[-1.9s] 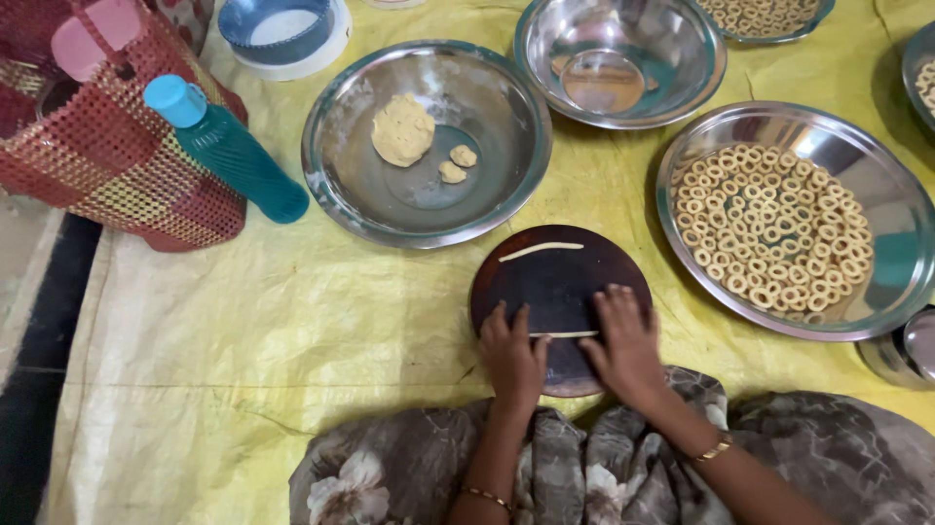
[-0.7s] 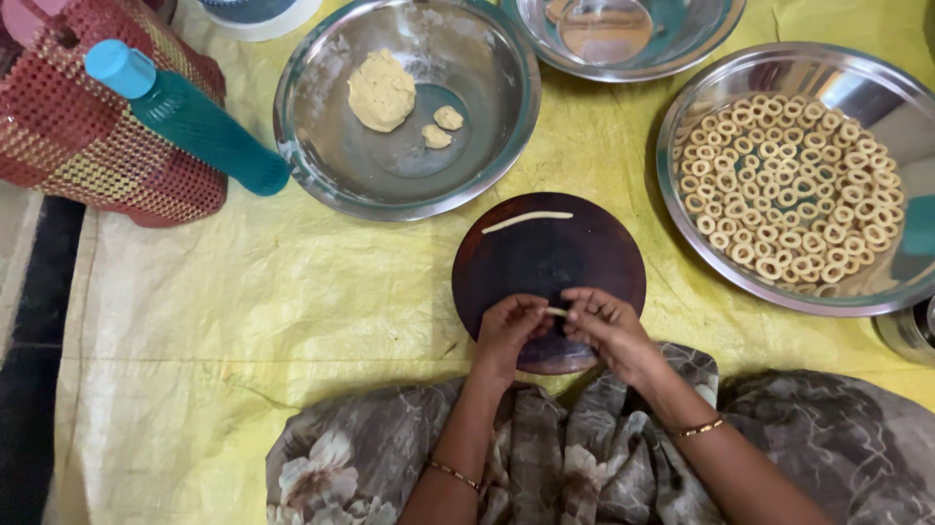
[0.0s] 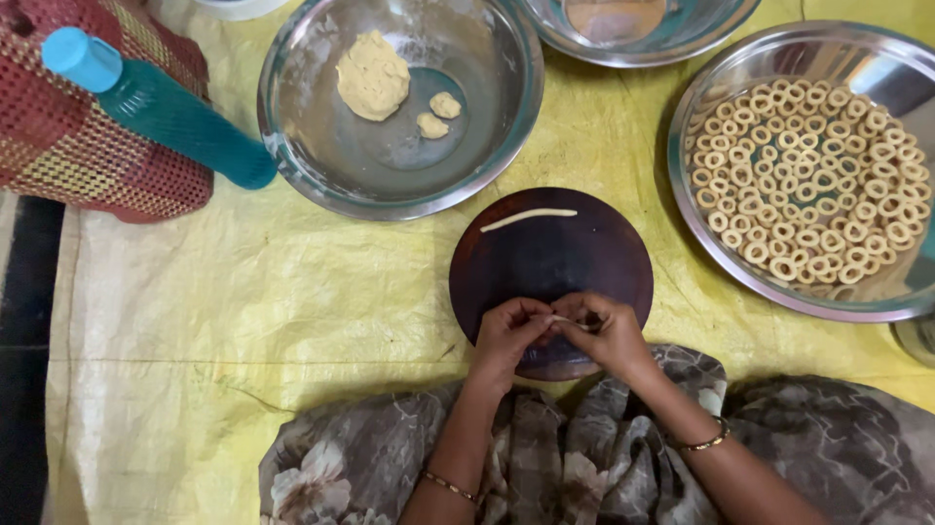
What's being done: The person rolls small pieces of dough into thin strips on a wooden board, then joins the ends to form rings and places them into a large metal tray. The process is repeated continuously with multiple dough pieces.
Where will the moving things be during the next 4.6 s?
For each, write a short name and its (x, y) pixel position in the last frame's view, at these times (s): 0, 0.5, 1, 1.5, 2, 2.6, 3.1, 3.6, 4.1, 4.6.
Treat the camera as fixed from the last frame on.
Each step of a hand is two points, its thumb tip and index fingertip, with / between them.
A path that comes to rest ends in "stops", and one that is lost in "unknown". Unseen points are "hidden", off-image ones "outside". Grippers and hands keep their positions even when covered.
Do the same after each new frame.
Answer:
short dough strip / ring: (562, 321) (558, 322) (571, 306) (540, 309) (537, 309) (554, 312) (557, 309) (555, 310) (556, 313) (548, 310)
left hand: (548, 316)/(552, 314) (545, 318)/(545, 314) (512, 290)/(505, 266) (533, 294)/(537, 286) (524, 292)/(528, 283) (540, 300)/(547, 282) (546, 299)/(547, 293) (546, 300)/(551, 291) (548, 304)/(554, 300) (543, 303)/(547, 299)
right hand: (559, 325)/(558, 315) (570, 329)/(566, 322) (588, 294)/(572, 282) (559, 325)/(551, 296) (544, 346)/(539, 317) (569, 310)/(561, 297) (571, 305)/(565, 297) (568, 311)/(567, 303) (567, 312)/(567, 300) (579, 299)/(587, 270)

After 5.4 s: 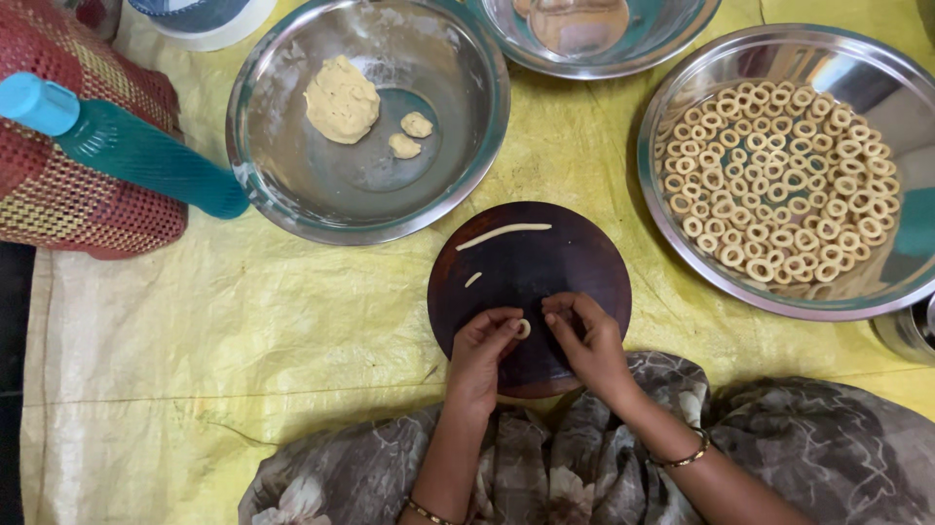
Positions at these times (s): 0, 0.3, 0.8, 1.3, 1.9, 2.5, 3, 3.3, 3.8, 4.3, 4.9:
short dough strip / ring: (522, 328) (526, 324) (533, 327) (536, 320) (523, 315) (520, 314) (515, 311) (532, 319) (529, 319) (539, 319) (545, 323)
left hand: (515, 322)/(517, 314) (518, 322)/(523, 309) (530, 325)/(525, 320) (536, 326)/(541, 329) (513, 317)/(525, 303) (513, 318)/(522, 309) (518, 319)/(524, 310) (523, 320)/(535, 318) (517, 317)/(530, 318) (531, 317)/(538, 318) (542, 328)/(543, 323)

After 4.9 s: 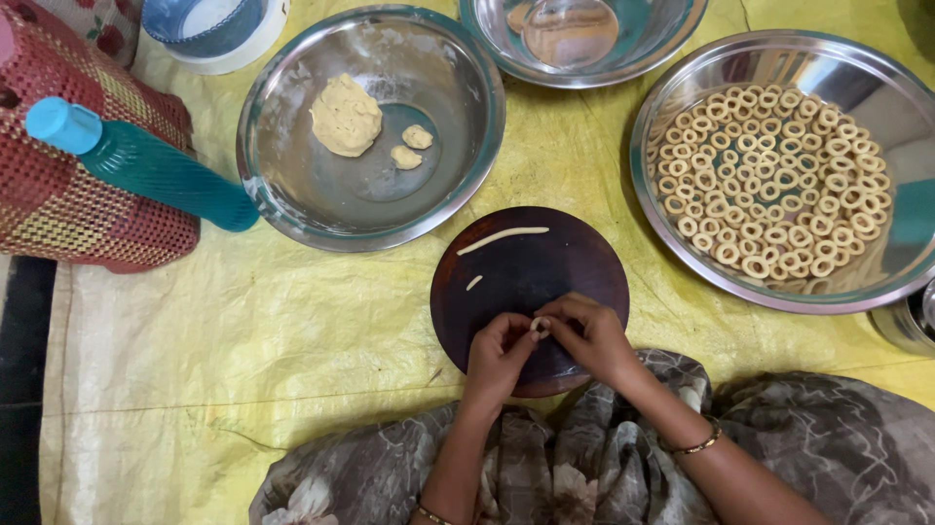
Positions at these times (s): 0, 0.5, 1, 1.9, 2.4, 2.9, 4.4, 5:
short dough strip / ring: (539, 327) (594, 286) (708, 203) hidden hidden hidden hidden hidden
long dough strip: (501, 233) (501, 233) (501, 233) (501, 233) (501, 233) (496, 242) (522, 299) (536, 304)
left hand: (536, 331)/(538, 328) (528, 327)/(514, 302) (522, 326)/(510, 305) (434, 305)/(432, 301) (426, 303)/(428, 299) (425, 303)/(427, 298) (491, 338)/(493, 328) (513, 340)/(511, 329)
right hand: (545, 321)/(539, 315) (611, 285)/(607, 276) (702, 200)/(707, 192) (563, 243)/(563, 237) (466, 292)/(468, 282) (458, 259)/(462, 248) (554, 304)/(534, 287) (577, 300)/(568, 293)

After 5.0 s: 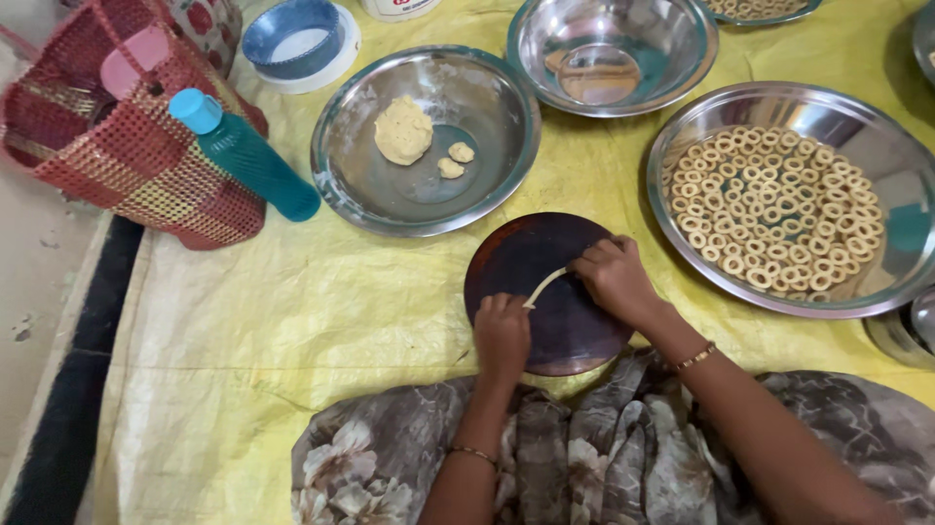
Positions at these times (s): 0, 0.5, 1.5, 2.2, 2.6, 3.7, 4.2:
long dough strip: (548, 281) (553, 278) (558, 287) (566, 264) (569, 315) (553, 303) (551, 309)
left hand: (527, 310)/(526, 300) (530, 320)/(523, 297) (574, 291)/(543, 252) (575, 254)/(544, 215) (589, 351)/(552, 297) (566, 307)/(546, 257) (522, 307)/(518, 296)
right hand: (583, 278)/(576, 272) (590, 270)/(583, 257) (630, 275)/(624, 267) (628, 268)/(626, 257) (632, 272)/(635, 261) (563, 291)/(571, 247) (611, 288)/(629, 259)

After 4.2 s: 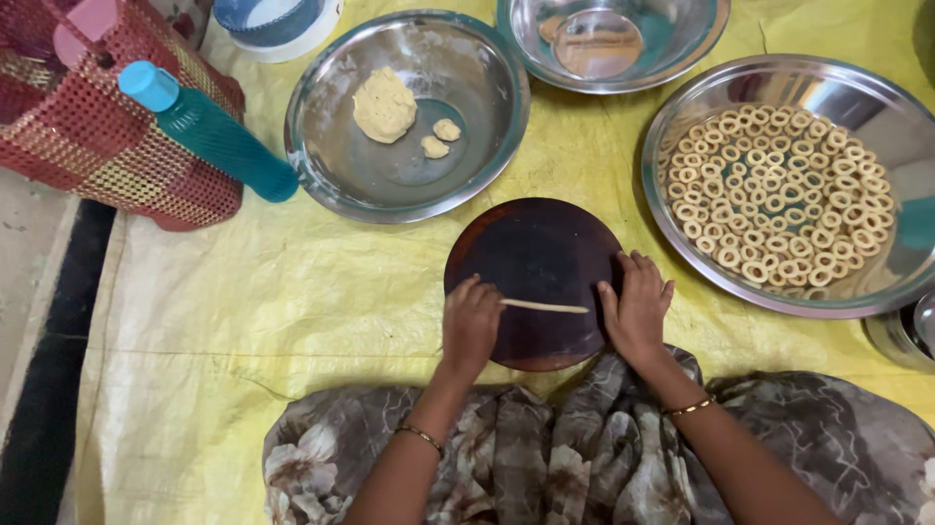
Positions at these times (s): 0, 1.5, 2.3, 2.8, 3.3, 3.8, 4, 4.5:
long dough strip: (535, 306) (521, 295) (527, 285) (528, 278) (536, 283) (532, 281) (534, 265) (536, 305)
left hand: (504, 305)/(499, 293) (609, 311)/(575, 254) (572, 319)/(540, 262) (597, 278)/(563, 224) (607, 293)/(578, 235) (619, 260)/(584, 208) (614, 217)/(581, 172) (594, 316)/(564, 253)
right hand: (600, 286)/(622, 254) (686, 269)/(710, 255) (611, 295)/(626, 271) (622, 279)/(644, 256) (642, 269)/(659, 252) (673, 258)/(687, 242) (680, 255)/(693, 239) (668, 255)/(679, 238)

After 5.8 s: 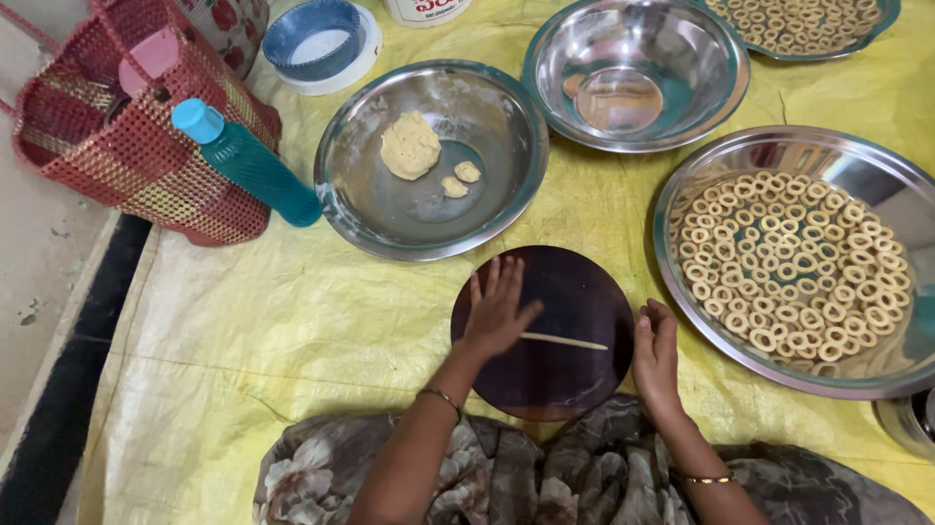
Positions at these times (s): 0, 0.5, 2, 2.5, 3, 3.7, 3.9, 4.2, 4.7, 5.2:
left hand: (542, 304)/(518, 259) (481, 337)/(477, 325) (524, 365)/(491, 322) (519, 374)/(489, 328) (547, 330)/(530, 285) (539, 348)/(516, 293) (519, 354)/(512, 322) (512, 349)/(508, 339) (539, 346)/(510, 297) (615, 288)/(575, 246)
right hand: (644, 318)/(650, 304) (614, 333)/(620, 318) (597, 343)/(613, 318) (632, 325)/(656, 306) (657, 306)/(673, 292) (623, 315)/(631, 303) (599, 358)/(603, 332) (602, 362)/(602, 351) (623, 324)/(630, 309) (663, 306)/(666, 294)

